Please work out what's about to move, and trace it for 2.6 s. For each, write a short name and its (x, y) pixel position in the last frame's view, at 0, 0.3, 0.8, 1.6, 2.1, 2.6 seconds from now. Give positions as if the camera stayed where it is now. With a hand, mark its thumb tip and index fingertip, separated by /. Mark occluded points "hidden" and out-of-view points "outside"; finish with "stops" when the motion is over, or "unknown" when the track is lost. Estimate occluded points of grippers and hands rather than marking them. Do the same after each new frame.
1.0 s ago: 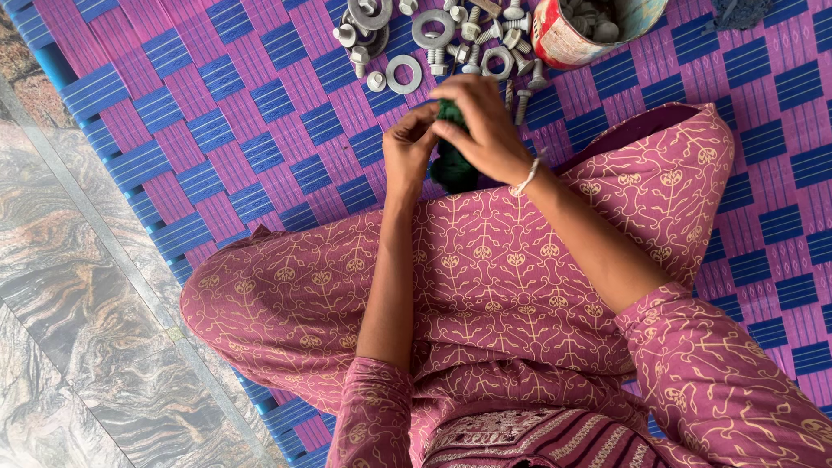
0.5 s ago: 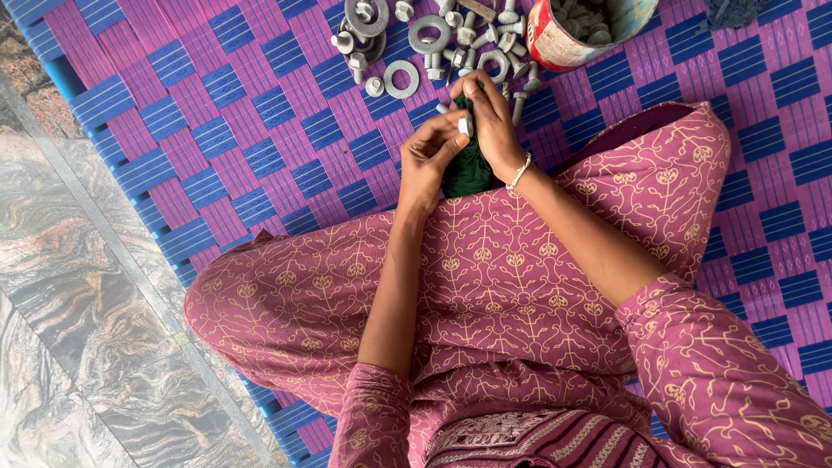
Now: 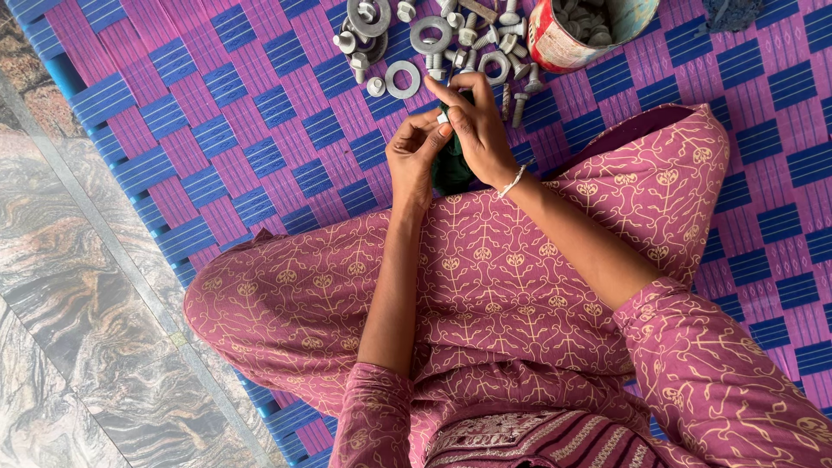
dark green cloth: (454, 162) (461, 153) (459, 158) (504, 146) stops
silver hex nut: (443, 118) (435, 114) (448, 110) (477, 82) (444, 107) (431, 131)
grey metal bolt: hidden hidden hidden (421, 118) (415, 136) (418, 137)
left hand: (445, 128)/(442, 113) (430, 120)/(432, 101) (410, 114)/(415, 111) (423, 125)/(415, 106) (396, 112)/(415, 124) (387, 117)/(413, 133)
right hand: (451, 107)/(432, 78) (460, 88)/(463, 95) (442, 116)/(439, 103) (479, 89)/(465, 65) (450, 121)/(438, 88) (437, 141)/(423, 119)

